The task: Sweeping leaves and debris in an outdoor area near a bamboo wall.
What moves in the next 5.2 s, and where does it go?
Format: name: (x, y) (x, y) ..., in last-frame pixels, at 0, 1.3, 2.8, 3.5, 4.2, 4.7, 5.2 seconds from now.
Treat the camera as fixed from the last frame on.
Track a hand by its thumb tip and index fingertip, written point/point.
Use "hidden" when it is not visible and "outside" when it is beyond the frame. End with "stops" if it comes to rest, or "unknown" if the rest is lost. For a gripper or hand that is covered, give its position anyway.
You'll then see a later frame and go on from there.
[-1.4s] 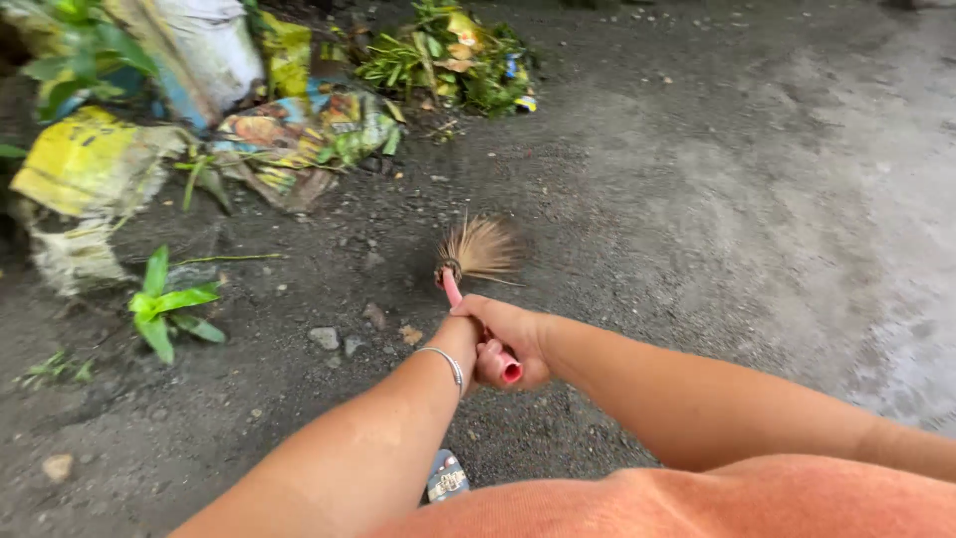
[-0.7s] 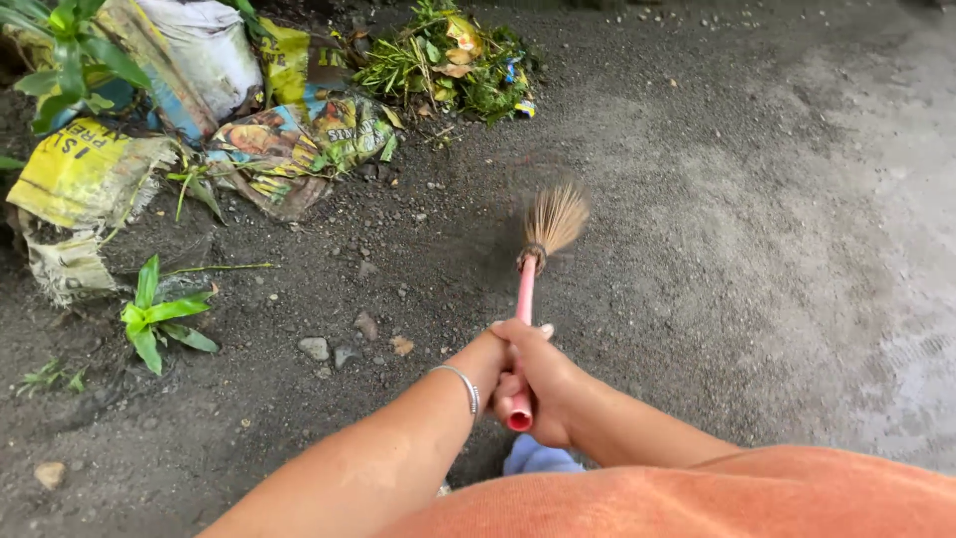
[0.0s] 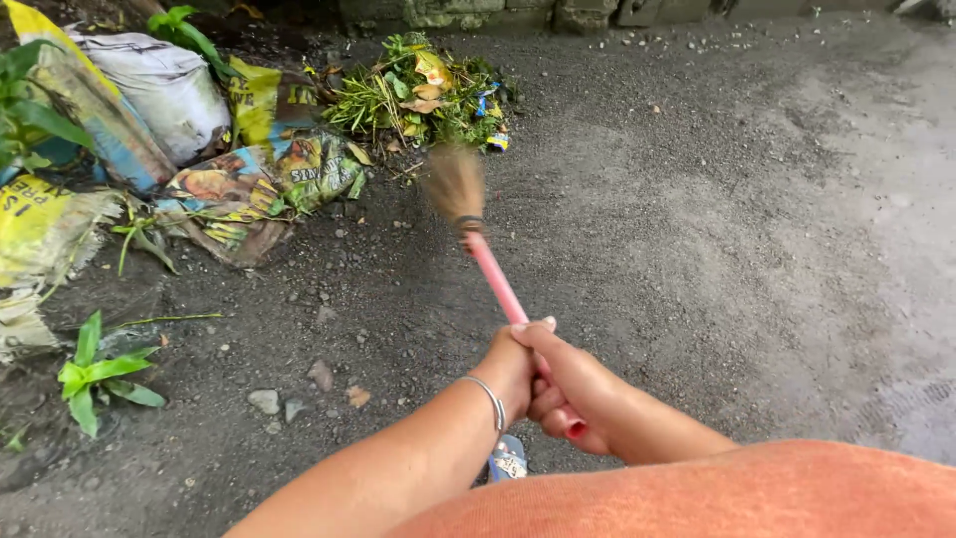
stick broom with pink handle: (487, 265) (443, 187) (526, 51) outside (632, 27) (514, 108) hidden
left hand: (548, 318)/(550, 348) (506, 215)/(522, 235) (582, 71)/(590, 73) (615, 17)/(618, 29) (523, 60)/(529, 76) (462, 77)/(452, 84) (448, 58)/(452, 67)
right hand: (521, 326)/(548, 373) (501, 203)/(536, 233) (586, 27)/(622, 39) (618, 5)/(637, 26) (593, 50)/(606, 64) (509, 99)/(510, 94) (435, 99)/(435, 111)

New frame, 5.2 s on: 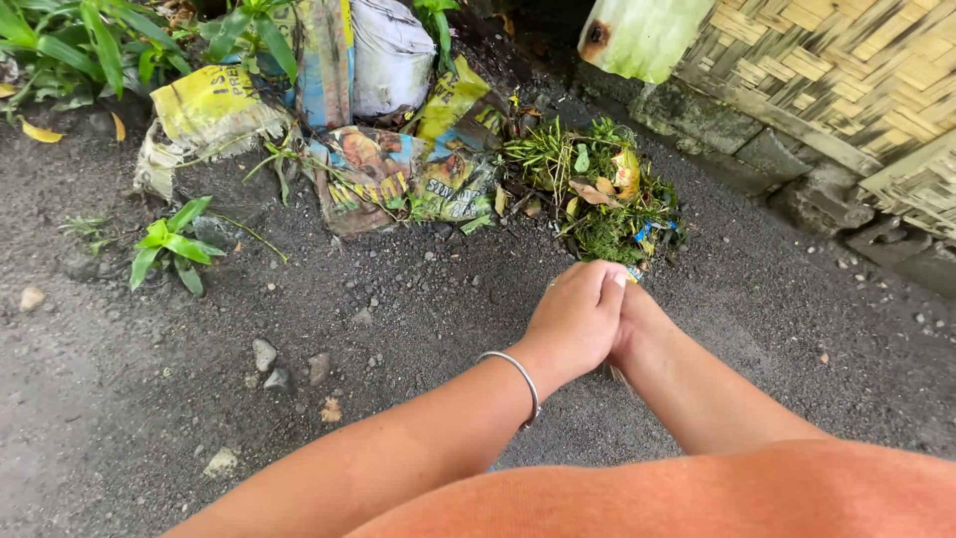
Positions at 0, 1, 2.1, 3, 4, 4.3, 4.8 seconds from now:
stick broom with pink handle: hidden hidden (624, 443) outside outside outside outside
left hand: (617, 274)/(619, 276) (571, 272)/(548, 257) (651, 392)/(630, 394) outside outside outside outside
right hand: (588, 263)/(579, 277) (562, 270)/(529, 281) (600, 371)/(581, 380) outside outside outside outside

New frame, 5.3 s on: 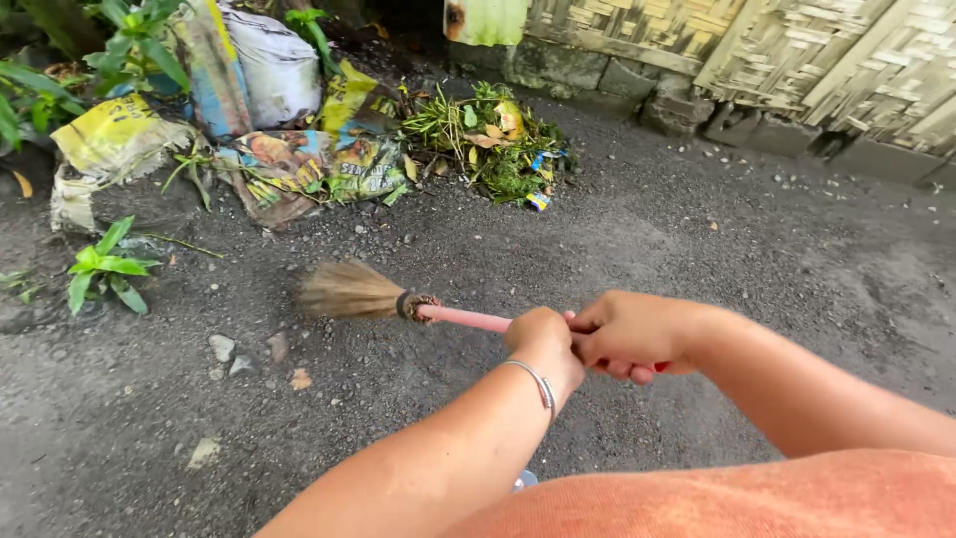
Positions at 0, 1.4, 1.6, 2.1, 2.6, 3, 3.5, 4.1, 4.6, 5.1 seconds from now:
stick broom with pink handle: (460, 317) (506, 278) (567, 269) (588, 242) (550, 228) (560, 213) (532, 202) (554, 217) (549, 211) (520, 214)
left hand: (551, 321)/(548, 319) (574, 301)/(583, 311) (597, 299)/(594, 317) (634, 268)/(643, 281) (567, 251)/(573, 266) (597, 248)/(603, 256) (571, 234)/(581, 237) (569, 238)/(572, 254) (557, 241)/(561, 253) (546, 259)/(552, 270)
right hand: (575, 356)/(573, 364) (574, 330)/(585, 335) (566, 316)/(576, 315) (648, 279)/(673, 290) (576, 264)/(588, 262) (620, 273)/(639, 275) (598, 238)/(625, 237) (582, 249)/(600, 249) (557, 247)/(569, 250) (563, 282)/(579, 284)

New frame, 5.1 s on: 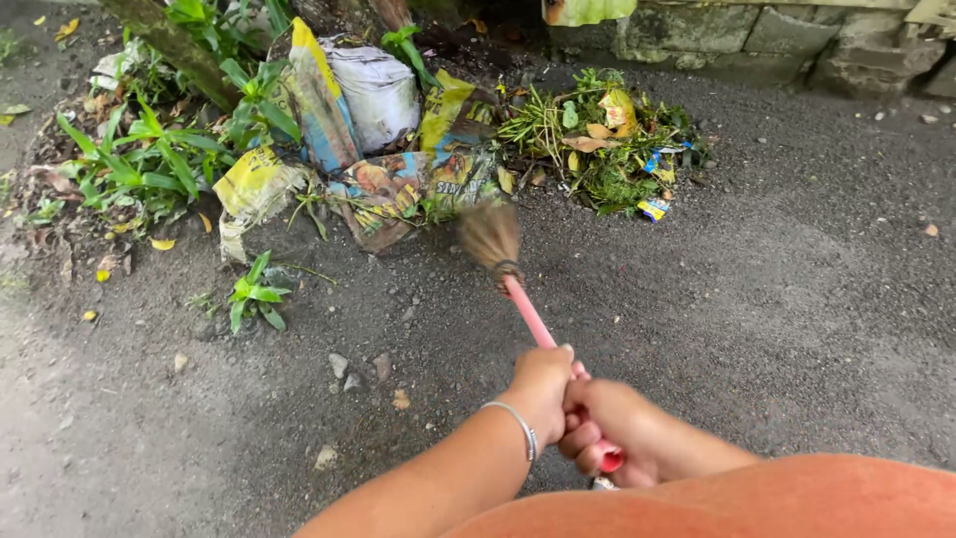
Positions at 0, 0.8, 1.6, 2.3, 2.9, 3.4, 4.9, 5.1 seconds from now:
stick broom with pink handle: (524, 306) (501, 336) (423, 351) (809, 504) outside outside outside outside
left hand: (567, 349)/(574, 363) (525, 371)/(528, 385) (499, 379)/(501, 388) (799, 537)/(783, 520) outside outside outside outside
right hand: (562, 404)/(579, 413) (498, 419)/(515, 433) (449, 475)/(465, 499) outside outside outside outside outside

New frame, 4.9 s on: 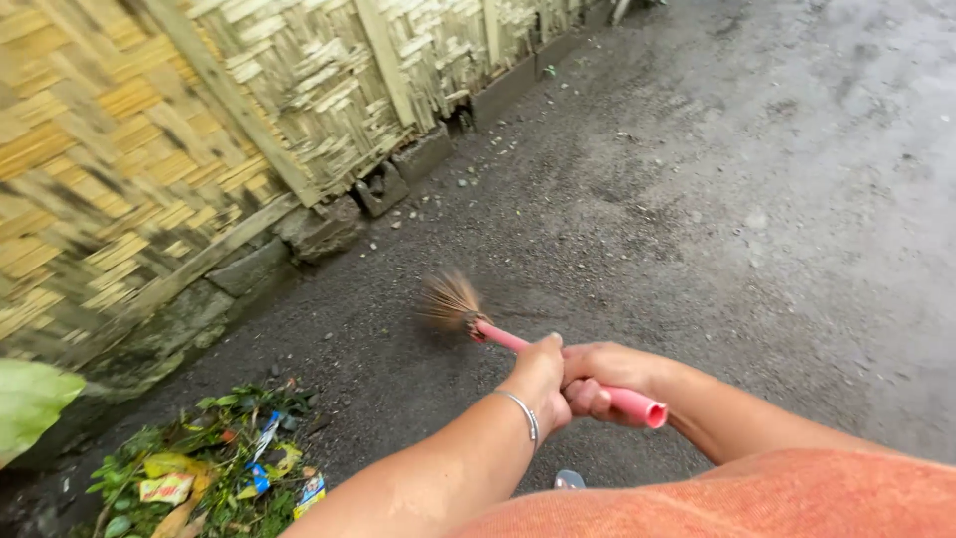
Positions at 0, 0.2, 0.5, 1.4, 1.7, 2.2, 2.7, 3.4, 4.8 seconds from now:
stick broom with pink handle: (512, 342) (536, 308) (609, 295) (517, 276) (655, 258) (539, 281) (643, 237) (641, 251) (631, 162)
left hand: (553, 336)/(575, 356) (596, 335)/(611, 355) (632, 336)/(635, 342) (474, 292)/(481, 295) (470, 290)/(478, 294) (408, 303)/(415, 305) (569, 218)/(572, 224) (519, 182)/(525, 189) (575, 130)/(578, 137)
right hand: (559, 378)/(552, 377) (601, 367)/(603, 370) (635, 357)/(649, 368) (572, 329)/(579, 328) (663, 306)/(671, 306) (558, 313)/(563, 312) (675, 292)/(681, 293) (653, 292)/(651, 296) (674, 187)/(664, 193)

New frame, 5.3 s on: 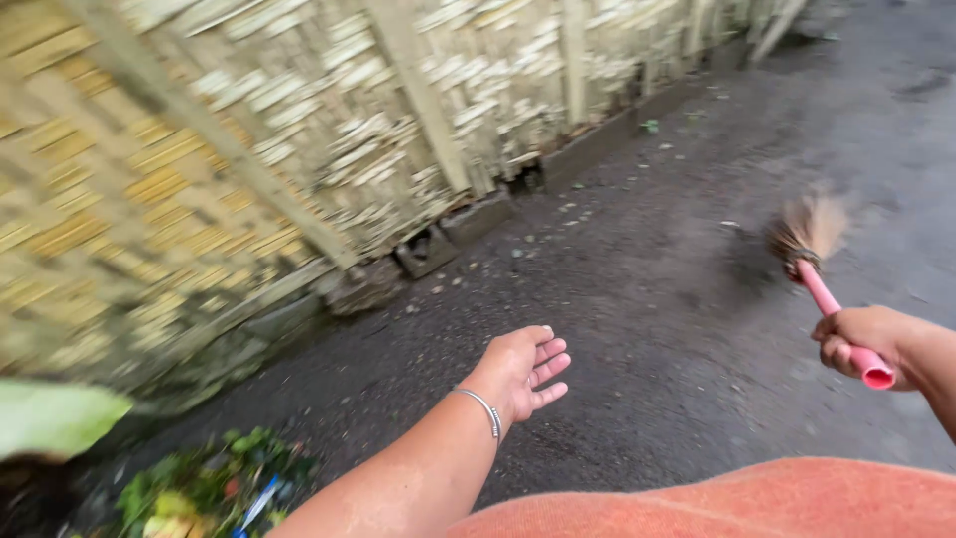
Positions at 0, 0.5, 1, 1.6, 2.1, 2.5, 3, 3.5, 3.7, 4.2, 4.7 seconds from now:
stick broom with pink handle: (819, 290) (573, 350) (577, 307) (518, 363) (439, 409) (458, 364) (424, 394) (398, 440) (404, 424) (385, 408) (346, 444)
left hand: (549, 333)/(554, 334) (459, 391)/(467, 386) (409, 422)/(420, 415) (331, 494)/(343, 483) (303, 528)/(315, 515) (311, 516)/(323, 502) outside/(271, 536) outside outside outside outside
right hand: (813, 332)/(822, 335) (609, 398)/(609, 396) (616, 342)/(616, 342) (581, 385)/(574, 371) (483, 434)/(483, 429) (497, 387)/(506, 386) (477, 417)/(482, 406) (455, 453)/(450, 429) (463, 455)/(461, 436) (433, 431)/(432, 401) (400, 457)/(390, 421)

